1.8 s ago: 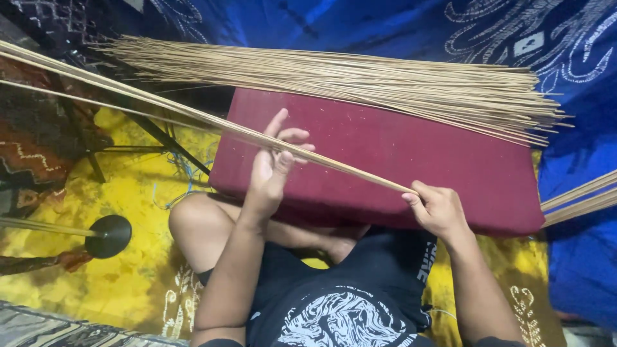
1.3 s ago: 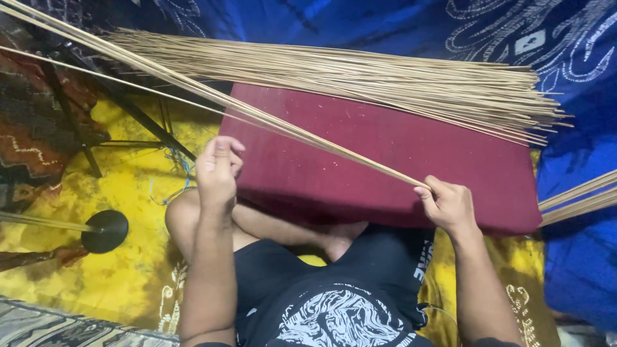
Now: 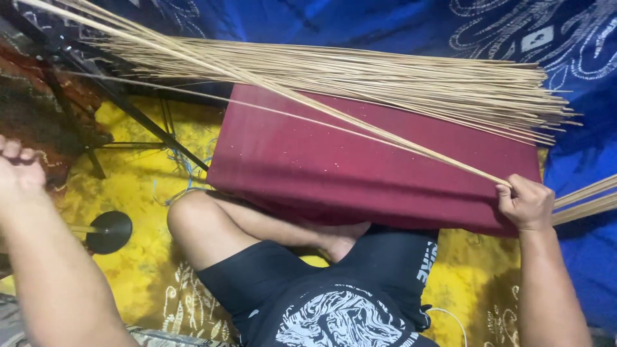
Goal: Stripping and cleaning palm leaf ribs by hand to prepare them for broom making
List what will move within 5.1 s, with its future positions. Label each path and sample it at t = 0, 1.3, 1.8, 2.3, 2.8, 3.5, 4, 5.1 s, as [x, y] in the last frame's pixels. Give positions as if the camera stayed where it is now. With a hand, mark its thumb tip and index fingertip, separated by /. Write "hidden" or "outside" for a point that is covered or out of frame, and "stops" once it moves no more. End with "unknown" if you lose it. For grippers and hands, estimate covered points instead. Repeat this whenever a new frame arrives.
small bundle of palm leaf ribs: [265, 85] [256, 142] [296, 153] [323, 162] [357, 152] [309, 148] [277, 138] [263, 135]
right hand: [502, 177]/[511, 192] [497, 171]/[511, 180] [522, 172]/[531, 172] [408, 163]/[433, 171] [423, 159]/[442, 174] [399, 159]/[413, 157] [450, 154]/[456, 146] [517, 124]/[497, 123]

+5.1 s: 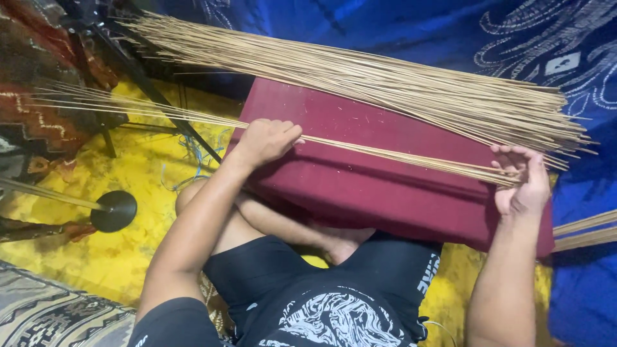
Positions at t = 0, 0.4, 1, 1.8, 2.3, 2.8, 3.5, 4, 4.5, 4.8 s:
small bundle of palm leaf ribs: [287, 135] [286, 135] [348, 168] [377, 191] [358, 188] [331, 174] [272, 153] [256, 144] [253, 145] [243, 145]
left hand: [303, 138]/[292, 133] [311, 139]/[298, 133] [307, 156]/[300, 150] [329, 162]/[318, 155] [305, 152]/[298, 152] [292, 166]/[290, 154] [349, 174]/[348, 167] [356, 169]/[355, 164] [365, 173]/[358, 167] [368, 175]/[364, 170]
right hand: [540, 154]/[520, 151] [528, 160]/[510, 163] [480, 220]/[492, 217] [368, 193]/[372, 196] [356, 192]/[359, 195] [373, 194]/[379, 200] [375, 175]/[383, 178] [419, 187]/[438, 191] [511, 167]/[477, 119] [485, 168]/[458, 129]

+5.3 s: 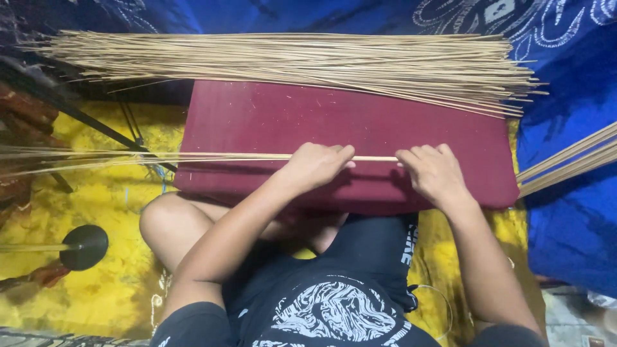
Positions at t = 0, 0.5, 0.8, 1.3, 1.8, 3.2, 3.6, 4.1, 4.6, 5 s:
small bundle of palm leaf ribs: [222, 156] [282, 155] stops
left hand: [344, 162]/[341, 159] [284, 160]/[279, 153] [285, 159]/[282, 152] [283, 165]/[282, 153] [272, 137]/[261, 144] [314, 96]/[307, 74] [312, 94]/[306, 73] [307, 92]/[306, 71] stops
right hand: [405, 165]/[401, 159] [467, 171]/[466, 162] [468, 173]/[469, 161] [460, 179]/[459, 162] [413, 151]/[413, 139] [364, 102]/[370, 79] [372, 104]/[377, 81] [376, 103]/[375, 78] [375, 102]/[372, 71] [371, 104]/[371, 72]

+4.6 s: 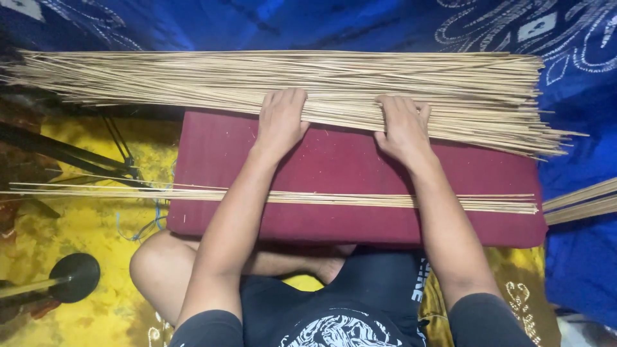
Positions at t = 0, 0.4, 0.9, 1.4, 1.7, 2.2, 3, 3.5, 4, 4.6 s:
left hand: [304, 121]/[305, 97] [302, 123]/[303, 98] [302, 125]/[305, 100] [302, 120]/[308, 90] [304, 117]/[310, 91] [309, 110]/[310, 99] [313, 119]/[312, 115] [312, 111]/[311, 109] [311, 108]/[311, 105] [313, 104]/[313, 103]
right hand: [381, 133]/[378, 101] [377, 135]/[377, 102] [375, 135]/[374, 101] [372, 131]/[374, 99] [373, 128]/[375, 96] [372, 121]/[379, 100] [364, 128]/[368, 123] [365, 120]/[369, 116] [366, 117]/[370, 116] [374, 113]/[370, 111]

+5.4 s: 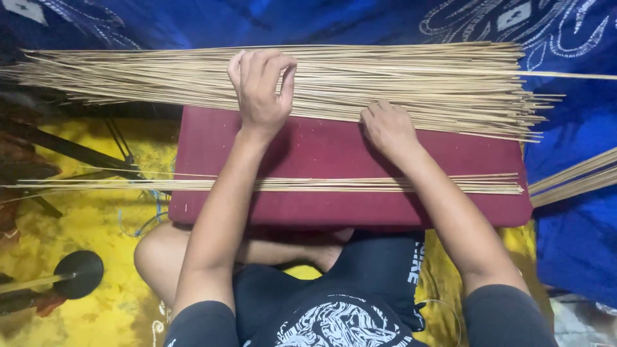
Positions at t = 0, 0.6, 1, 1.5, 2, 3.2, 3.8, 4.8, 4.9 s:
single palm leaf rib: hidden hidden hidden hidden hidden [364, 99] [359, 122] [236, 201] [218, 193]
left hand: [295, 66]/[294, 63] [298, 83]/[300, 83] [305, 111]/[310, 81] [308, 110]/[306, 90] [315, 115]/[325, 79] [361, 89]/[374, 79] [347, 125]/[355, 119] [294, 211]/[302, 203] [276, 195]/[281, 192]
right hand: [367, 119]/[369, 116] [434, 104]/[440, 96] [574, 114]/[602, 105] [598, 127]/[595, 118] [588, 117]/[571, 111] outside/[600, 96] outside [384, 203]/[381, 201] [401, 186]/[400, 185]

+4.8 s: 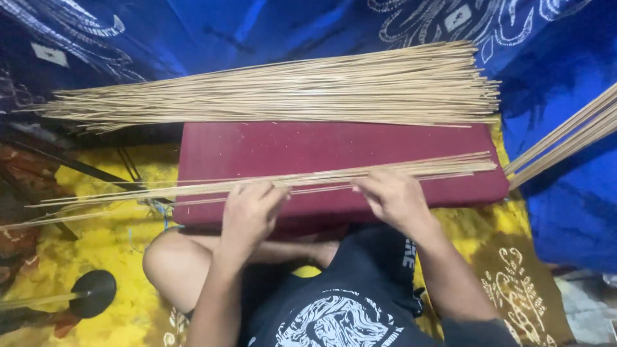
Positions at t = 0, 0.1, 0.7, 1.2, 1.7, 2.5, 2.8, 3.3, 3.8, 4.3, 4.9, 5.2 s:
single palm leaf rib: [227, 200] [210, 193] [199, 203] [182, 211] [170, 215] [173, 229] [177, 233] [182, 216] [179, 218] [186, 211] [198, 221] [197, 229]
left hand: [280, 204]/[286, 196] [262, 191]/[267, 188] [289, 196]/[291, 189] [314, 195]/[316, 191] [303, 197]/[311, 191] [301, 212]/[312, 204] [293, 213]/[305, 202] [297, 214]/[303, 208] [294, 216]/[297, 211] [293, 218]/[291, 217] [298, 232]/[302, 223] [286, 226]/[282, 224]
right hand: [362, 189]/[360, 188] [375, 173]/[374, 172] [371, 179]/[371, 180] [357, 191]/[354, 182] [361, 189]/[350, 179] [371, 191]/[357, 195] [375, 189]/[361, 193] [326, 207]/[322, 205] [321, 216]/[318, 215] [318, 220]/[315, 218] [322, 214]/[318, 214] [326, 205]/[322, 207]

